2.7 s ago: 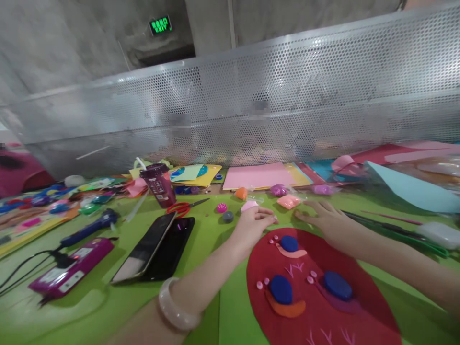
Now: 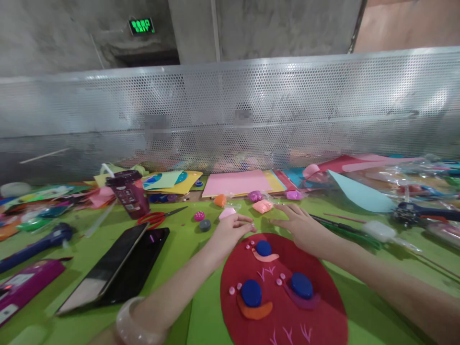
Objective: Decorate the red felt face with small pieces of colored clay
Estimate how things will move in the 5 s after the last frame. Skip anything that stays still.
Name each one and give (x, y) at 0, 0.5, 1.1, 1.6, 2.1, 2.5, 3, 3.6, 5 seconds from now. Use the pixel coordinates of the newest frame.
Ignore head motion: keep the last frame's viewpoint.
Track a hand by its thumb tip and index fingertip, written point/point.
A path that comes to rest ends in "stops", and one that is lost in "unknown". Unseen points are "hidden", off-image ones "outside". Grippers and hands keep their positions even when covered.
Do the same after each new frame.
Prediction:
right hand: (298, 230)/(270, 222) (299, 233)/(270, 222) (299, 230)/(274, 220) (293, 228)/(269, 220) (298, 231)/(270, 221) (298, 227)/(271, 217) (295, 228)/(266, 219) (293, 226)/(269, 218) (296, 266)/(284, 263)

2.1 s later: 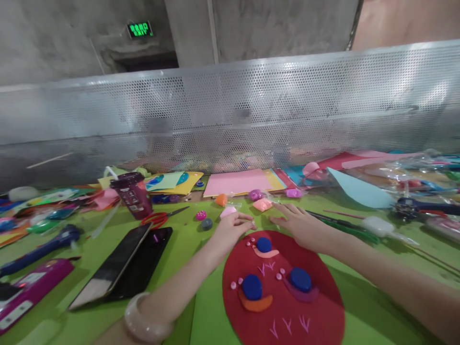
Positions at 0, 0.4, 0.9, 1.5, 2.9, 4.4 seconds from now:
right hand: (297, 227)/(270, 219) (297, 224)/(271, 215) (294, 225)/(266, 216) (293, 223)/(269, 216) (294, 260)/(283, 258) (296, 255)/(278, 252)

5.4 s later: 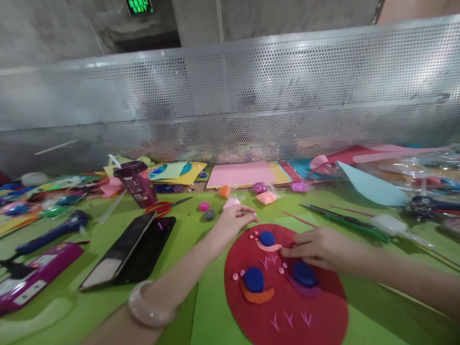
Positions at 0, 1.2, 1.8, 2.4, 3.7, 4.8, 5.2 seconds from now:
left hand: (253, 215)/(255, 213) (261, 213)/(258, 200) (260, 216)/(256, 206) (262, 219)/(254, 205) (264, 221)/(258, 210) stops
right hand: (296, 255)/(280, 255) (267, 214)/(262, 218) (275, 207)/(275, 211) (289, 216)/(269, 211) (289, 218)/(276, 216) (288, 241)/(284, 238) (291, 251)/(285, 252)

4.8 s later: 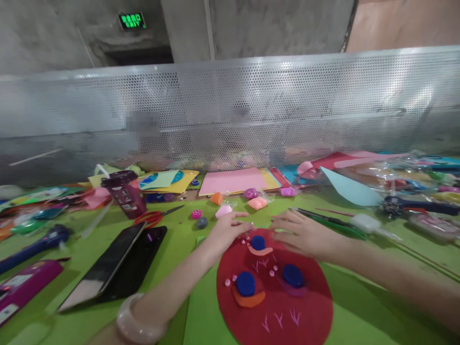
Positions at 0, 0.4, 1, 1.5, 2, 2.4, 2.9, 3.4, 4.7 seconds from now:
right hand: (277, 242)/(274, 240) (279, 251)/(274, 253) (280, 255)/(273, 255) (281, 254)/(273, 254) (283, 249)/(278, 254) (292, 246)/(279, 262) (291, 245)/(276, 259) (291, 247)/(276, 261) (289, 245)/(273, 257)

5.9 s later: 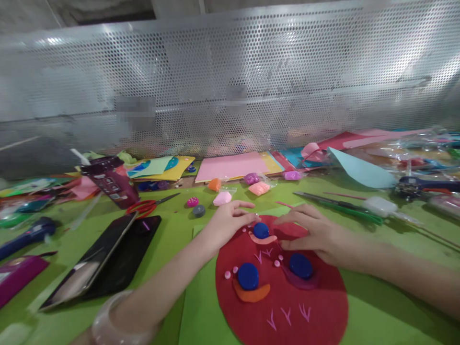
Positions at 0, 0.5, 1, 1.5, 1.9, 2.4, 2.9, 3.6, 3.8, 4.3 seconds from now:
thin pink sculpting tool: (285, 204) (289, 204) (290, 230) (290, 237) stops
right hand: (298, 235)/(279, 247) (300, 205)/(290, 205) (307, 218)/(294, 227) (309, 225)/(287, 237) stops

